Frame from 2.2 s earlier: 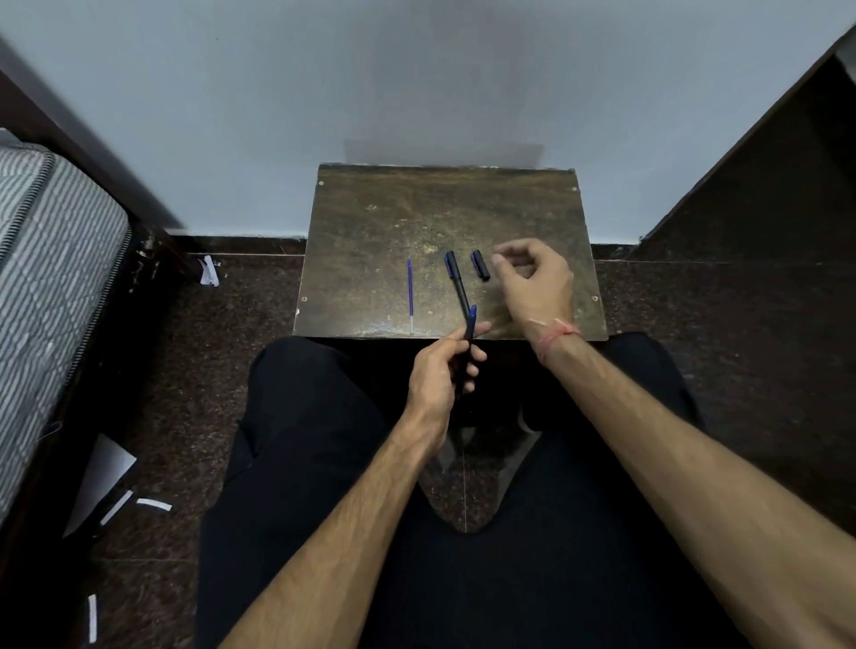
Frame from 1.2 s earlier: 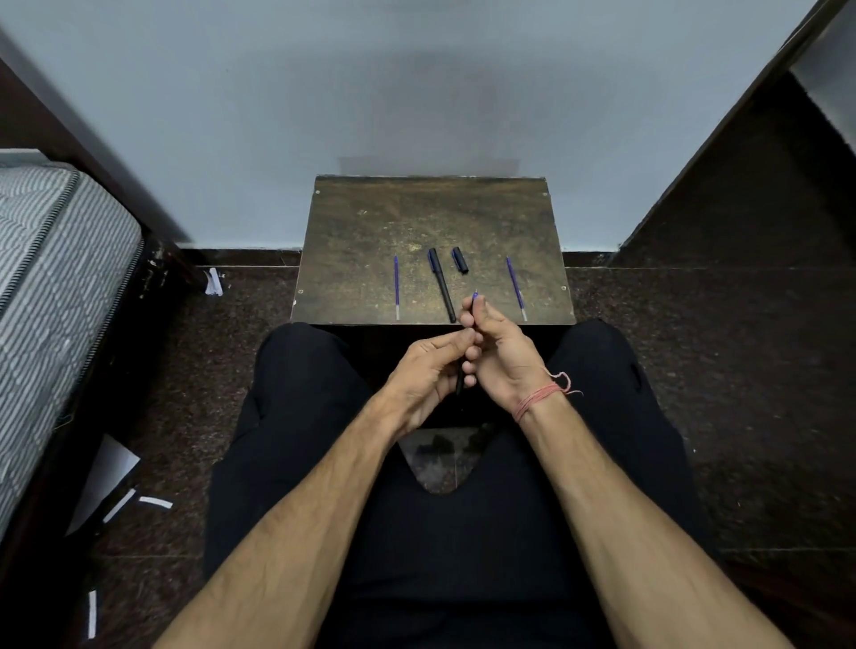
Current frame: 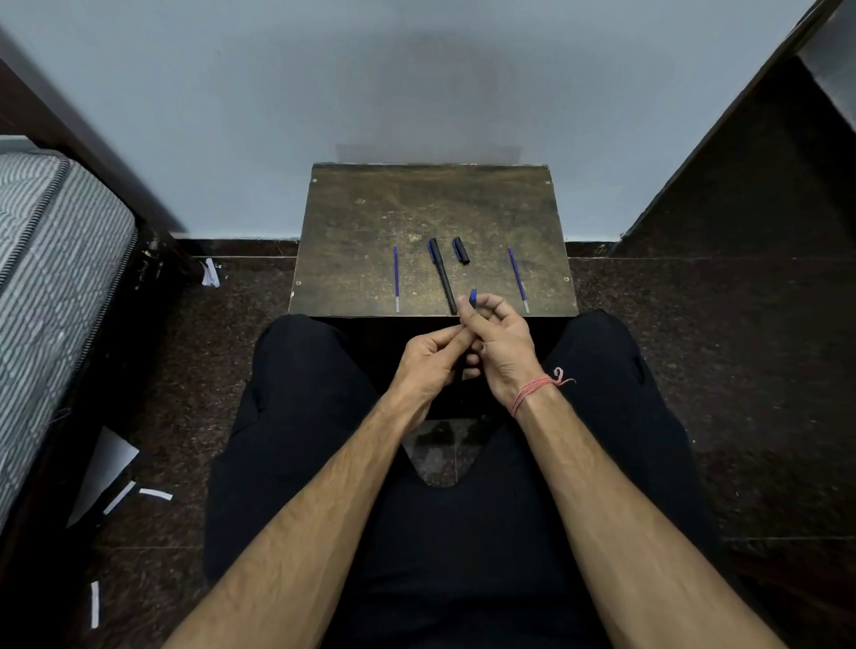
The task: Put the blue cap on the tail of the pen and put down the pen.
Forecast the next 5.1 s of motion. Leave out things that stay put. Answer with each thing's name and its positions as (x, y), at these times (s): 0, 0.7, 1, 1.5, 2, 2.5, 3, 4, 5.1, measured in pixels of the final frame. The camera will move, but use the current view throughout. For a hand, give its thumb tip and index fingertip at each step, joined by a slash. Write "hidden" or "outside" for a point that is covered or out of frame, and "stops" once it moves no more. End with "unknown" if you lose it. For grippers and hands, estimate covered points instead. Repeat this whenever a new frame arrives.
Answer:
black pen barrel: (464, 353) (461, 353) (466, 353) (453, 349) (439, 345) (429, 341) (434, 341) (443, 346) (460, 346)
blue-tipped pen grip section: (472, 300) (472, 296) (482, 294) (495, 289) (490, 288) (471, 276) (483, 278) stops
blue ink refill: hidden hidden hidden (473, 313) (451, 308) (436, 309) (443, 305) (457, 311) (535, 265)
left hand: (469, 329)/(482, 327) (469, 329)/(479, 326) (472, 332)/(487, 338) (461, 322)/(450, 362) (443, 320)/(439, 355) (436, 318)/(431, 353) (438, 318)/(435, 353) (444, 324)/(445, 354) (460, 333)/(476, 330)
right hand: (459, 303)/(469, 305) (463, 302)/(468, 298) (489, 293)/(471, 290) (499, 288)/(494, 282) (492, 282)/(496, 281) (463, 276)/(476, 280) (489, 259)/(485, 286) (453, 325)/(454, 319) (530, 267)/(532, 253)

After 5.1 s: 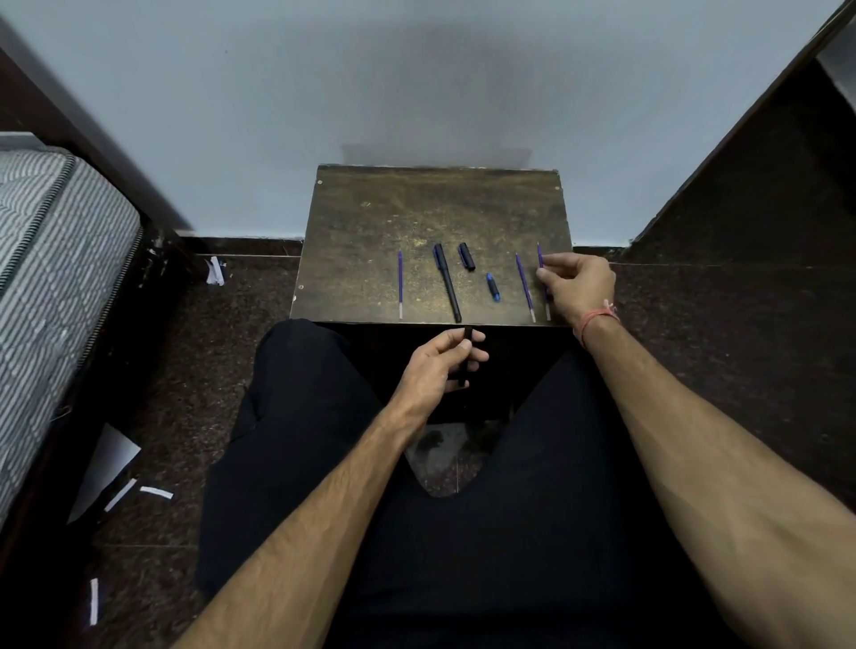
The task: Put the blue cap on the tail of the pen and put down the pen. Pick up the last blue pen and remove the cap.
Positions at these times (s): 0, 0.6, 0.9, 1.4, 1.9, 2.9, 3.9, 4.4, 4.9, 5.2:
black pen barrel: (464, 356) (466, 348) (461, 345) (400, 324) (390, 320) (436, 325) (449, 338) stops
blue ink refill: (400, 282) (400, 282) (400, 282) (400, 282) (401, 294) (474, 253) (482, 272) (471, 273) (463, 298) (460, 303)
blue ink refill: (543, 274) (535, 281) (523, 283) stops
left hand: (464, 343)/(481, 340) (468, 341)/(477, 327) (464, 343)/(470, 325) (405, 324)/(396, 303) (395, 320)/(383, 302) (439, 327)/(438, 308) (454, 340)/(454, 317) (455, 344)/(456, 321) (455, 345)/(453, 324) (453, 346)/(451, 326)
right hand: (537, 275)/(540, 261) (526, 282)/(537, 269) (531, 273)/(535, 265) (433, 324)/(417, 303) (411, 334)/(397, 321) (487, 293)/(486, 287) (462, 313)/(457, 302) (465, 306)/(462, 291) (461, 309)/(459, 299) (466, 302)/(466, 286)

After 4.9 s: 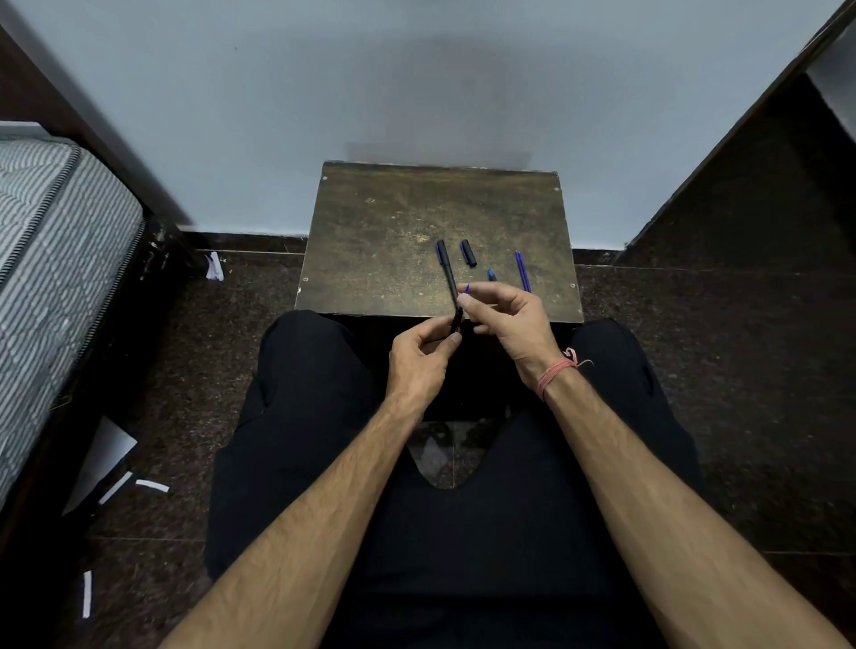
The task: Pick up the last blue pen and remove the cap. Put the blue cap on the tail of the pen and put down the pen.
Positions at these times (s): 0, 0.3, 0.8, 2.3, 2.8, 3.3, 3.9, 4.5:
black pen barrel: (453, 332) (453, 331) (454, 332) (464, 347) (463, 347) (466, 338) stops
blue-tipped pen grip section: (491, 276) (491, 276) (491, 276) (500, 284) (494, 289) (480, 300) stops
blue ink refill: (467, 290) (462, 296) (462, 299) (480, 315) (479, 317) hidden hidden hidden
left hand: (457, 338)/(455, 317) (455, 339)/(453, 319) (457, 339)/(455, 321) (466, 348)/(464, 329) (467, 348)/(465, 332) (470, 347)/(468, 334) (467, 339)/(468, 323) (468, 340)/(467, 325)
right hand: (464, 302)/(462, 292) (469, 295)/(469, 280) (477, 316)/(483, 282) (500, 289)/(500, 269) (490, 296)/(488, 282) (476, 309)/(476, 304) (479, 292)/(474, 296) (476, 304)/(481, 297)

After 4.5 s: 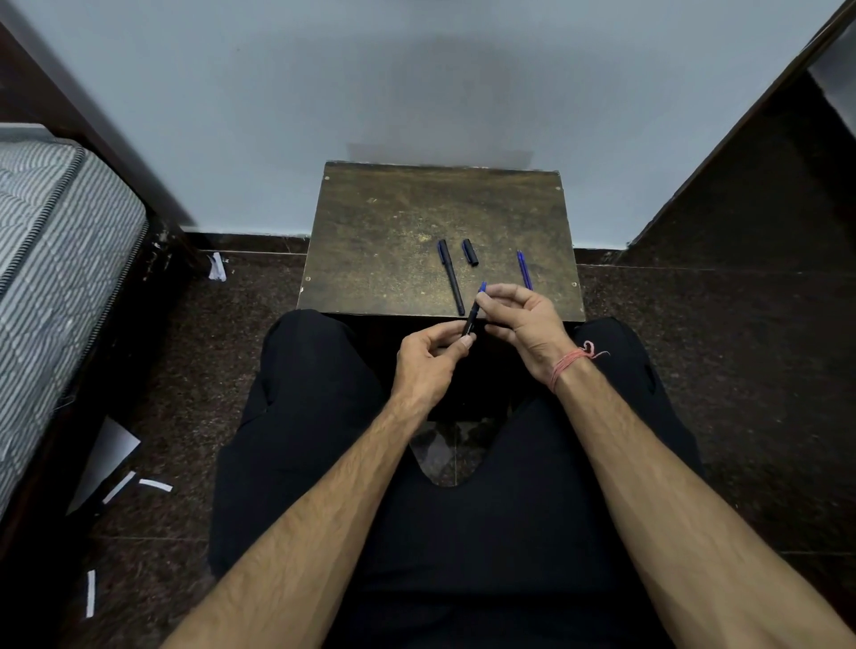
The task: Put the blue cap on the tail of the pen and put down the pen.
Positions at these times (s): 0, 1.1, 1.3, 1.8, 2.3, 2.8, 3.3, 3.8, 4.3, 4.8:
black pen barrel: (467, 331) (466, 340) (468, 337) (467, 339) (473, 344) (458, 330) (452, 318) (463, 330) (477, 335) (470, 332)
dark blue pen cap: (471, 252) (471, 252) (471, 252) (471, 252) (471, 252) (471, 252) (470, 253) (491, 298) (509, 278) (485, 293)
blue-tipped pen grip section: (479, 296) (484, 294) (485, 293) (485, 295) (484, 298) (459, 292) (453, 281) (472, 299) (493, 305) hidden
left hand: (470, 339)/(469, 324) (460, 315)/(482, 329) (467, 327)/(481, 327) (466, 323)/(487, 329) (480, 344)/(481, 337) (462, 328)/(468, 323) (454, 319)/(459, 313) (464, 331)/(470, 326) (472, 336)/(485, 335) (466, 333)/(480, 333)
right hand: (478, 302)/(482, 295) (485, 299)/(477, 288) (487, 298)/(477, 287) (486, 301)/(477, 289) (475, 300)/(468, 305) (481, 289)/(475, 281) (481, 265)/(476, 274) (486, 301)/(498, 290) (508, 282)/(503, 274) (483, 301)/(473, 292)

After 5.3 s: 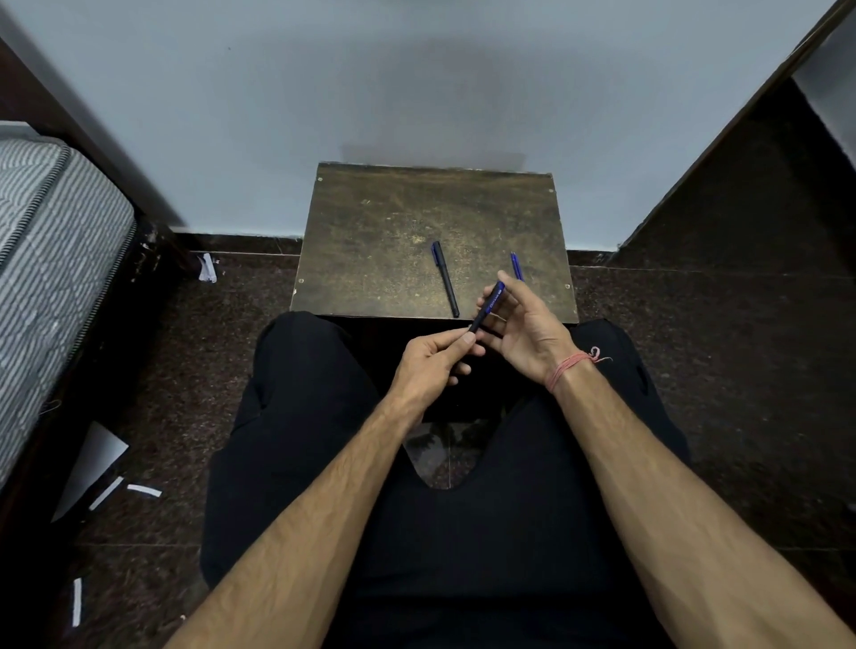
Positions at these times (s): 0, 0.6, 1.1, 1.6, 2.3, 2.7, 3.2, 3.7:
black pen barrel: (471, 333) (478, 332) (410, 284) (422, 275) stops
capped black and blue pen: (445, 278) (445, 278) (445, 278) (445, 278) (427, 272) stops
dark blue pen cap: (494, 297) (500, 296) (404, 254) (421, 251) stops
blue ink refill: (516, 268) (516, 268) (516, 268) (515, 266) (488, 263) (487, 260) (479, 267) (478, 267)
blue ink refill: (519, 268) (519, 268) (519, 268) (519, 265) (491, 263) (489, 260) (482, 267) (481, 266)
left hand: (467, 334)/(477, 332) (472, 334)/(484, 333) (417, 287)/(414, 293) (422, 277)/(415, 280) (437, 273)/(409, 262) stops
right hand: (495, 274)/(483, 294) (503, 273)/(484, 283) (523, 279)/(521, 279) (514, 289)/(522, 277) (487, 291)/(490, 278) (483, 286)/(486, 276) (474, 294)/(479, 282) (474, 290)/(479, 287)

